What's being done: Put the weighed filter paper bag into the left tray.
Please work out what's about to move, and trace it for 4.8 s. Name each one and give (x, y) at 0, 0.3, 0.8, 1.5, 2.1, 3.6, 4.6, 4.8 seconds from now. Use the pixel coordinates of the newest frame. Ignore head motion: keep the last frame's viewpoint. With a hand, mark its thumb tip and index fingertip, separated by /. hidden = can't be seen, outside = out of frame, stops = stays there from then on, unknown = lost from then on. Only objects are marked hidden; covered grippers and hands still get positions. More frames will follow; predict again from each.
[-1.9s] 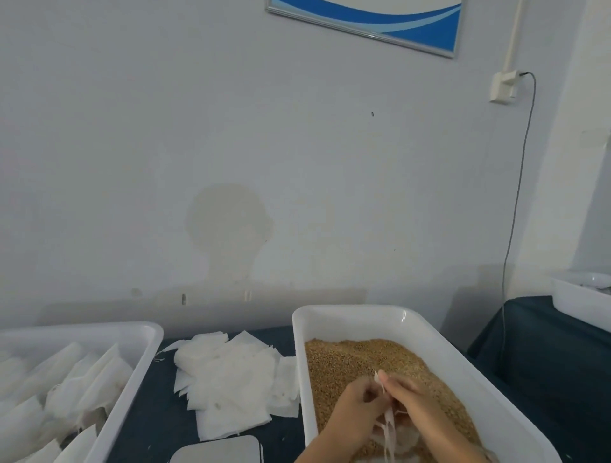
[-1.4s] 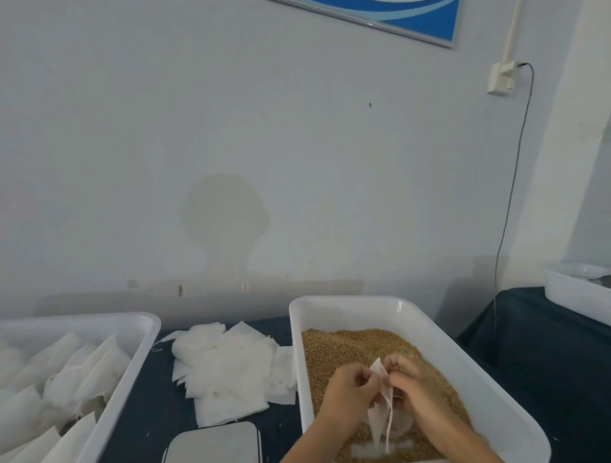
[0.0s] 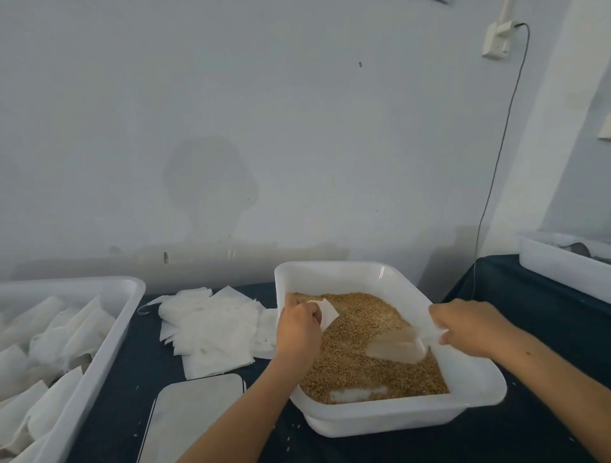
white filter paper bag: (326, 314) (327, 319) (328, 319) (338, 344) (337, 342) (324, 319) (328, 351) (330, 351)
clear plastic scoop: (401, 346) (407, 358) (381, 338) (389, 334) (377, 327) (351, 369) (380, 329) (381, 329)
left hand: (302, 313)/(315, 318) (310, 323)/(318, 324) (308, 322)/(318, 322) (330, 324)/(335, 328) (333, 324)/(336, 328) (299, 295)/(302, 300) (326, 320)/(323, 325) (326, 320)/(324, 325)
right hand: (433, 329)/(438, 325) (431, 335)/(437, 341) (414, 354)/(414, 342) (433, 339)/(445, 338) (408, 309)/(413, 304) (381, 371)/(384, 363) (420, 321)/(429, 318) (422, 322)/(427, 317)

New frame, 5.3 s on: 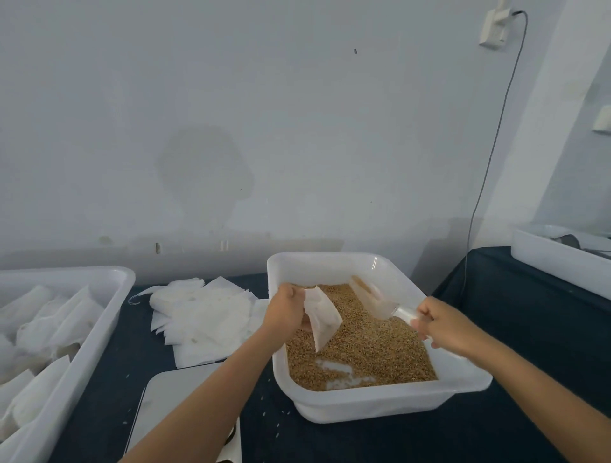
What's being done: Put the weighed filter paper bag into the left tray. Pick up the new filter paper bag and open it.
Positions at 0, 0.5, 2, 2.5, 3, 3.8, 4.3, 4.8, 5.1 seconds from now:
white filter paper bag: (322, 317) (274, 317) (191, 383) (191, 383) (192, 381) (31, 344) (36, 345) hidden hidden
clear plastic scoop: (376, 300) (331, 345) (323, 349) stops
left hand: (299, 288)/(303, 295) (269, 277)/(267, 291) (148, 357)/(135, 353) (146, 365)/(138, 359) (202, 375)/(174, 343) (29, 321)/(6, 313) (28, 353)/(21, 342) (51, 319)/(31, 298) (86, 311)/(79, 297)
right hand: (410, 321)/(415, 324) (349, 348)/(355, 339) (229, 355)/(222, 345) (231, 350)/(223, 344) (197, 363)/(203, 343) (69, 341)/(51, 326) (54, 350)/(43, 342) (209, 326)/(210, 311) (220, 324)/(221, 313)

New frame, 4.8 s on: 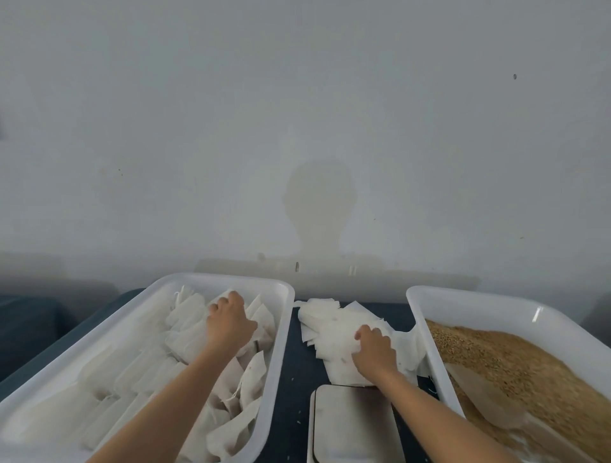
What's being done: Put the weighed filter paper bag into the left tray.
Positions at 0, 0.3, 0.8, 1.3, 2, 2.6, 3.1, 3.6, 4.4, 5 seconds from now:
clear plastic scoop: (496, 406) (496, 406) (496, 406) (496, 406) (496, 406) (496, 406) (496, 406) (496, 406) (496, 406) (517, 415)
white filter paper bag: hidden (368, 339) (378, 310) (424, 321) (340, 281) (494, 340) (505, 369) (501, 374) (509, 379) (488, 352)
left hand: (248, 319)/(236, 300) (269, 316)/(264, 304) (362, 310)/(353, 300) (417, 310)/(411, 314) (318, 287)/(329, 285) (478, 329)/(474, 329) (497, 347)/(500, 354) (503, 357)/(495, 352) (486, 351)/(502, 357) (485, 342)/(484, 355)
right hand: (359, 350)/(357, 335) (367, 350)/(365, 339) (375, 289)/(394, 301) (425, 293)/(435, 305) (392, 297)/(398, 296) (487, 341)/(500, 355) (487, 362)/(500, 366) (500, 354)/(506, 356) (508, 359)/(511, 351) (498, 396)/(521, 392)

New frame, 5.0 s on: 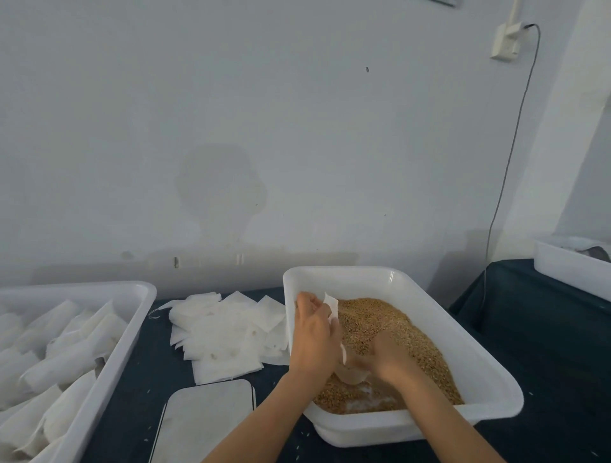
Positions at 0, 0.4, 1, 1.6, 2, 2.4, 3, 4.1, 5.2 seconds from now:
clear plastic scoop: (355, 370) (356, 365) (390, 343) (366, 331) (405, 323) (400, 331) (392, 321) (372, 354) (367, 365)
white filter paper bag: (333, 320) (338, 333) (320, 313) (323, 311) (342, 343) (346, 356) (343, 368) (339, 331) (386, 335)
left hand: (331, 311)/(330, 323) (333, 311)/(334, 319) (305, 303)/(307, 295) (311, 299)/(313, 292) (344, 333)/(347, 330) (359, 344)/(355, 334) (362, 346)/(359, 338) (328, 302)/(329, 309) (363, 337)/(355, 340)
right hand: (348, 356)/(366, 348) (377, 364)/(373, 354) (413, 328)/(410, 331) (384, 332)/(387, 332) (434, 336)/(439, 326) (429, 336)/(432, 325) (418, 314)/(414, 297) (368, 341)/(364, 337) (396, 337)/(396, 334)

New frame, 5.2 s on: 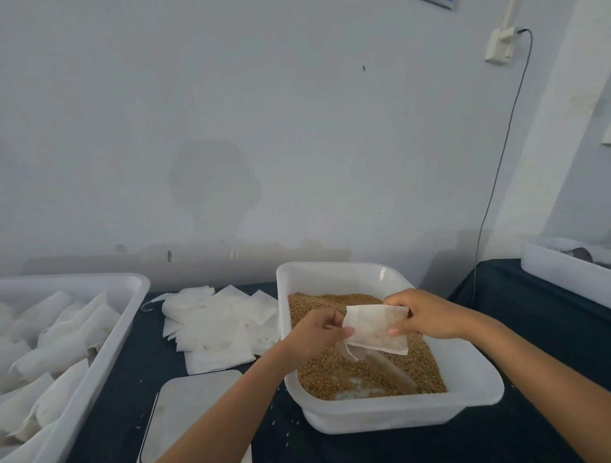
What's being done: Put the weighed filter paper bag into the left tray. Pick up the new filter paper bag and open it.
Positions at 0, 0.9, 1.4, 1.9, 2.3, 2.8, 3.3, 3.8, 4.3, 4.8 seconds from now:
white filter paper bag: (375, 328) (371, 330) (342, 339) (326, 328) (313, 321) (225, 356) (204, 388) (201, 391) (201, 391) (185, 360)
left hand: (353, 330)/(345, 333) (348, 326)/(345, 327) (354, 316)/(353, 319) (322, 293)/(315, 295) (305, 282)/(298, 285) (227, 331)/(207, 347) (195, 355)/(192, 349) (165, 352)/(162, 345) (187, 365)/(175, 356) (191, 350)/(183, 343)
right hand: (385, 330)/(385, 327) (382, 334)/(382, 330) (347, 339)/(348, 328) (328, 311)/(332, 320) (316, 303)/(320, 313) (232, 337)/(226, 334) (220, 362)/(216, 356) (248, 351)/(238, 334) (239, 360)/(235, 349) (194, 338)/(194, 323)

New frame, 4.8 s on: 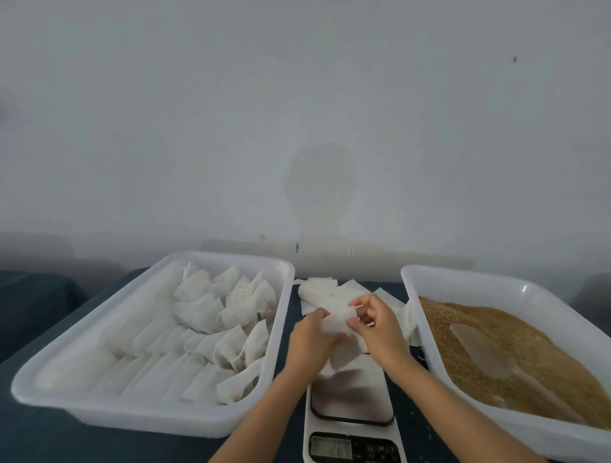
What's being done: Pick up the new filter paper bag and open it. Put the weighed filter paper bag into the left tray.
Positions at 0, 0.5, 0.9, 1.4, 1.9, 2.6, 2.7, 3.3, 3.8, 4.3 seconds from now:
white filter paper bag: (343, 336) (255, 280) (242, 303) hidden hidden (232, 315) stops
white filter paper bag: hidden hidden hidden hidden (357, 314) (414, 273) (447, 288) (486, 349) (498, 362) (499, 361)
left hand: (342, 329)/(334, 322) (246, 277)/(241, 276) (233, 317)/(228, 316) (243, 287)/(240, 278) (255, 288)/(256, 280) (379, 280)/(375, 273) (424, 286)/(413, 280) (493, 334)/(489, 332) (520, 338)/(508, 354) (506, 359)/(497, 366)
right hand: (345, 320)/(348, 306) (286, 285)/(266, 272) (247, 322)/(248, 320) (332, 297)/(324, 289) (340, 334)/(347, 322) (425, 254)/(419, 266) (457, 268)/(444, 267) (507, 325)/(515, 342) (501, 341)/(493, 355) (495, 340)/(490, 357)

